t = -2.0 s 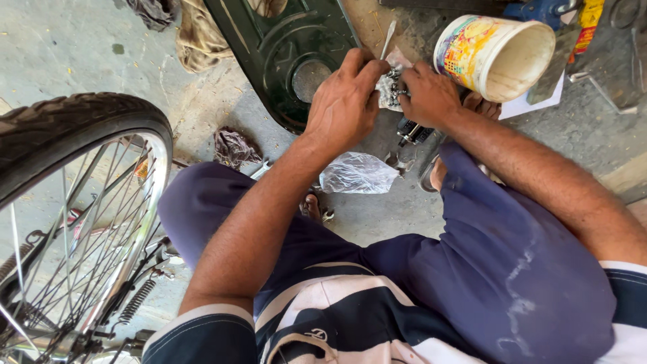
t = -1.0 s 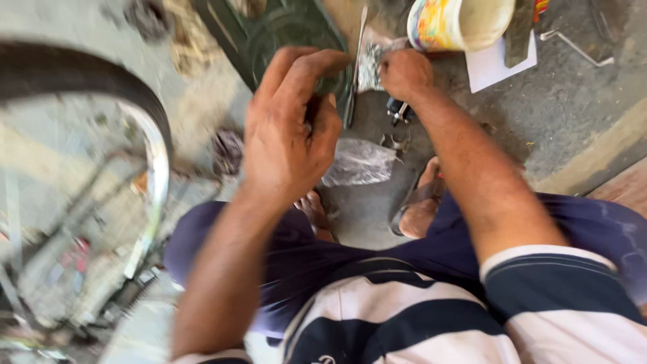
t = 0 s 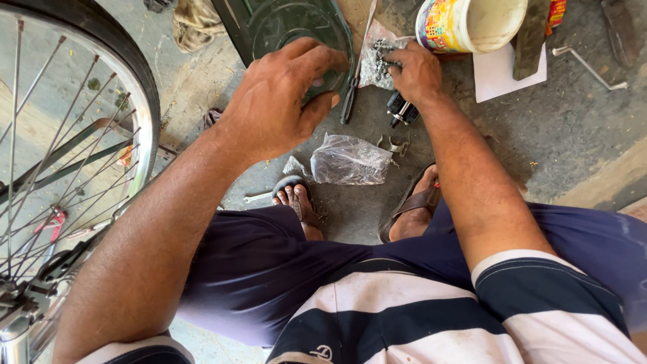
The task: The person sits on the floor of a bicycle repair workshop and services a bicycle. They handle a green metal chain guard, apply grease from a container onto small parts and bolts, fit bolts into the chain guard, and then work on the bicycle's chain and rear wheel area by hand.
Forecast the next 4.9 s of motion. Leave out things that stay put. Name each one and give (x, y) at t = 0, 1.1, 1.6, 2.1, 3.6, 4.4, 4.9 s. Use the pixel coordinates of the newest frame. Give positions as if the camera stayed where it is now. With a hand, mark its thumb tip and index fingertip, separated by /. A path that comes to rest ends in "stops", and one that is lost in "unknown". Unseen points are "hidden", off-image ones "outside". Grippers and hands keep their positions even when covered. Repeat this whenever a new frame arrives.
handful of small bolts: hidden (389, 42) (320, 10) hidden hidden hidden hidden
left hand: (333, 100)/(342, 64) (329, 86)/(332, 50) outside/(285, 1) (297, 29)/(313, 24) (291, 13)/(302, 23) (300, 10)/(307, 53) (298, 7)/(306, 45)
right hand: (391, 70)/(387, 56) (389, 41)/(384, 38) outside outside (385, 53)/(393, 40) (381, 99)/(366, 57) (379, 75)/(376, 60)

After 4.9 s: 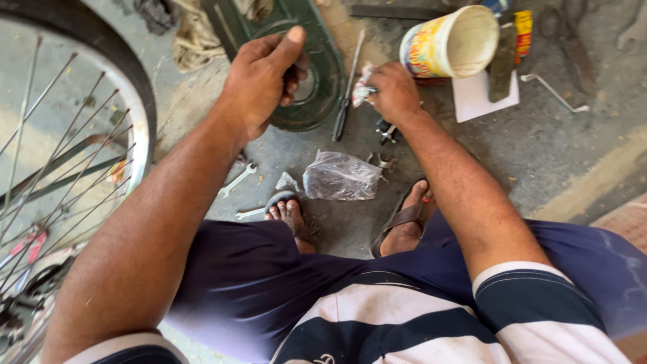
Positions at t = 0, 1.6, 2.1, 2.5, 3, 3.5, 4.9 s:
white and yellow plastic tub: (451, 42) (460, 41) hidden hidden hidden outside outside
rectangular sharpening stone: (502, 63) (502, 63) (502, 63) (502, 63) (502, 63) (502, 63) (534, 51)
yellow and red packet: (523, 35) (523, 35) (523, 35) (523, 35) (517, 28) (534, 34) (559, 31)
left hand: (297, 32)/(303, 67) (304, 61)/(314, 64) (300, 49)/(302, 76) (300, 66)/(305, 80) (300, 68)/(304, 80) (295, 62)/(300, 76) (295, 57)/(299, 70)
right hand: (367, 97)/(365, 83) (482, 46)/(487, 41) unknown

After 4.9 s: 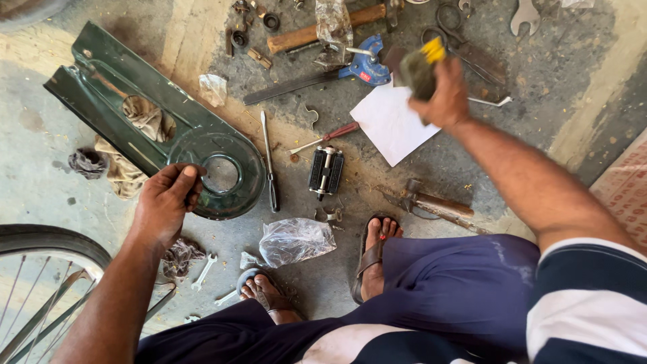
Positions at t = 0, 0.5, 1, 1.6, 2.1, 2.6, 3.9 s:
curved metal clamp: (311, 115) (311, 115) (311, 115) (311, 115) (311, 115) (311, 115) (222, 140)
left hand: (192, 169)/(205, 175) (190, 170)/(201, 177) (187, 149)/(214, 151) (166, 157)/(198, 136) (168, 181)/(174, 189) (156, 193)/(154, 182) (199, 173)/(205, 177)

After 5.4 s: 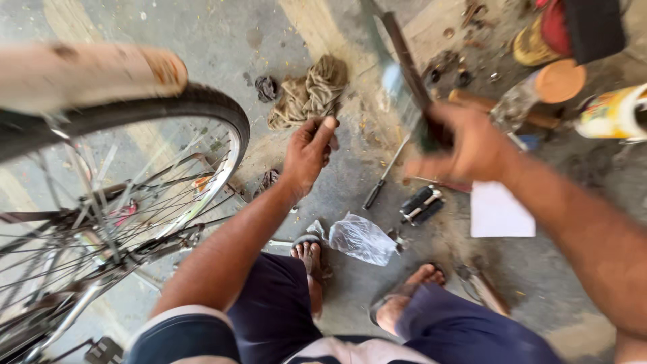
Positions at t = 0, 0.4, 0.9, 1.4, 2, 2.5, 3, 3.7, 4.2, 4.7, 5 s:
green metal chain guard: (404, 81) (468, 145) hidden hidden hidden hidden hidden hidden outside outside outside
left hand: (328, 118)/(338, 124) (403, 193)/(395, 177) unknown
right hand: (411, 174)/(421, 137) outside/(472, 317) unknown

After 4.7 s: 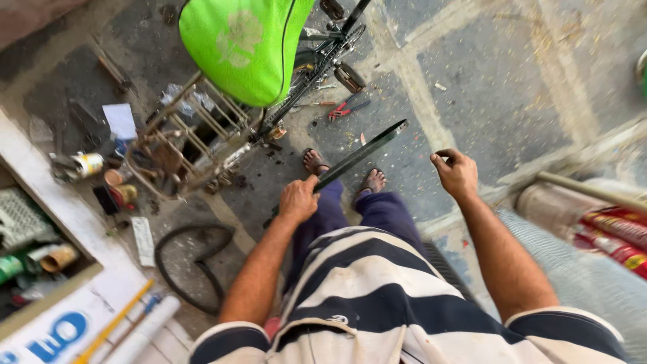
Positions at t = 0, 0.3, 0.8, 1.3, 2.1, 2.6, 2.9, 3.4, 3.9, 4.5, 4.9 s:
green metal chain guard: (344, 167) (330, 165) (330, 140) (312, 160) (346, 87) (341, 62) (332, 56) (311, 39) (316, 59) (333, 50) (333, 50)
bicycle pedal on crank arm: (349, 77) (349, 77) (348, 83) (371, 52) (378, 57) stops
left hand: (318, 194)/(314, 183) (307, 181)/(304, 173) (310, 153)/(309, 146) (305, 164)/(308, 159) (334, 126)/(324, 118) (340, 99)/(332, 90) (332, 97)/(323, 89) (313, 68)/(302, 62) (313, 77)/(305, 69) (317, 131)/(314, 124) unknown
right hand: (433, 155)/(440, 153) (400, 121)/(405, 120) (344, 91)/(346, 89) (367, 59)/(375, 52) (412, 27)/(400, 39) (399, 35)/(400, 28) (393, 33)/(394, 22) (374, 12)/(374, 3) (360, 42)/(360, 32) (343, 132)/(341, 133) (347, 133)/(345, 133)

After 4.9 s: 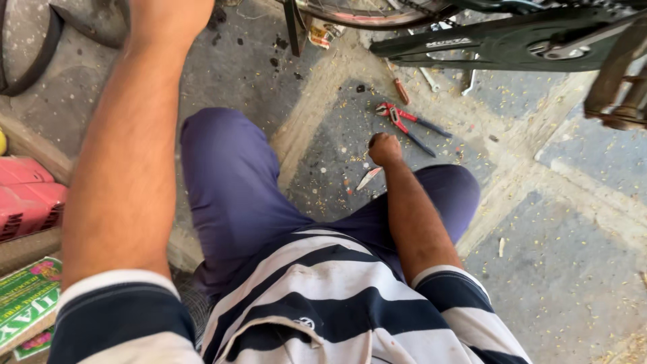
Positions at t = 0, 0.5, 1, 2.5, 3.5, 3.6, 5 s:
green metal chain guard: (505, 45) (505, 45) (505, 45) (457, 42) (462, 20) (469, 23) (484, 26)
right hand: (368, 144)/(367, 141) (364, 153)/(361, 141) (352, 132)/(364, 126) (360, 90)/(385, 69) (343, 60)/(364, 45) (339, 52)/(362, 34) (337, 9)/outside

